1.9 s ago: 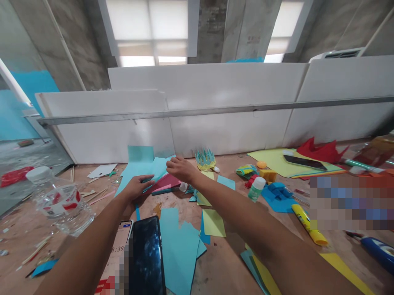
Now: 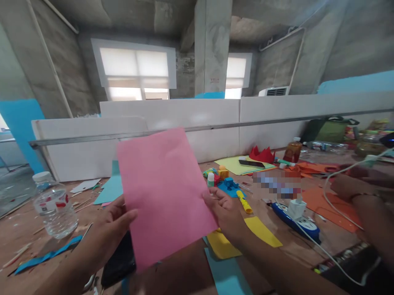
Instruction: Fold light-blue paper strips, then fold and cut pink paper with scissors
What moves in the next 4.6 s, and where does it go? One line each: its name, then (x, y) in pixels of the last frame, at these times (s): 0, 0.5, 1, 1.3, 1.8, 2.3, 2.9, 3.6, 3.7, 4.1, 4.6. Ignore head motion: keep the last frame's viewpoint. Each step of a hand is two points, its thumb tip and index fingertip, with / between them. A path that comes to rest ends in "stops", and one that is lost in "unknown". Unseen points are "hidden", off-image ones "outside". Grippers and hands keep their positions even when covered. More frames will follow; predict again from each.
pink paper sheet: (165, 197) (171, 198) (162, 206) (153, 203) (176, 223) (169, 221) (171, 222) (178, 221) (175, 218) (174, 218) (180, 222)
left hand: (138, 206)/(147, 192) (141, 200)/(146, 200) (139, 202)/(150, 200) (149, 204)/(153, 197) (176, 225)/(179, 217) (169, 221)/(168, 218) (171, 221)/(174, 214) (178, 226)/(178, 228) (175, 225)/(177, 225) (175, 227)/(176, 227) (160, 204)/(167, 200)
right hand: (204, 194)/(201, 193) (189, 185)/(188, 182) (188, 209)/(178, 197) (181, 238)/(170, 200) (179, 203)/(181, 193) (177, 214)/(175, 205) (178, 213)/(175, 207) (184, 197)/(181, 193) (184, 202)/(180, 194) (180, 209)/(179, 202) (185, 207)/(181, 206)

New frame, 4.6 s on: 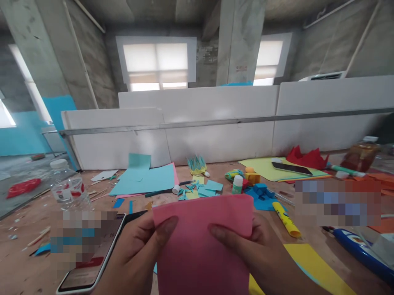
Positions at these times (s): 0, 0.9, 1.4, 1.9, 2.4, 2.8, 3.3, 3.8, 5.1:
pink paper sheet: (203, 247) (204, 246) (210, 247) (205, 255) (193, 223) (193, 211) (212, 244) stops
left hand: (176, 217)/(184, 209) (177, 214)/(184, 213) (189, 211)/(177, 178) (222, 180)/(202, 186) (170, 232)/(185, 187) (187, 216)/(187, 219) (206, 240)/(208, 234) (204, 243)/(206, 244) (204, 240)/(203, 262)
right hand: (211, 227)/(204, 220) (212, 231)/(206, 222) (232, 196)/(224, 198) (222, 208)/(219, 217) (221, 207)/(222, 212) (256, 198)/(224, 180) (224, 205)/(215, 204) (222, 206)/(213, 202) (232, 189)/(223, 198)

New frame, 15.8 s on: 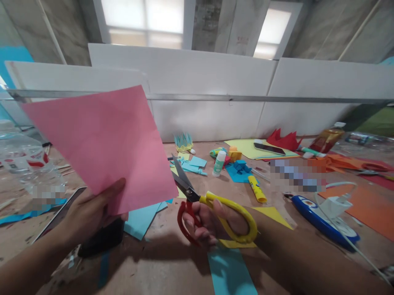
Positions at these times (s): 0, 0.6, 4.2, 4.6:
pink paper sheet: (105, 144) (124, 155) (122, 167) (121, 167)
scissors with red and yellow handles: (199, 202) (205, 195) (191, 212) (190, 210)
right hand: (214, 200)/(194, 224) (223, 193)/(199, 219) (201, 218)/(185, 231) (203, 219)/(186, 233)

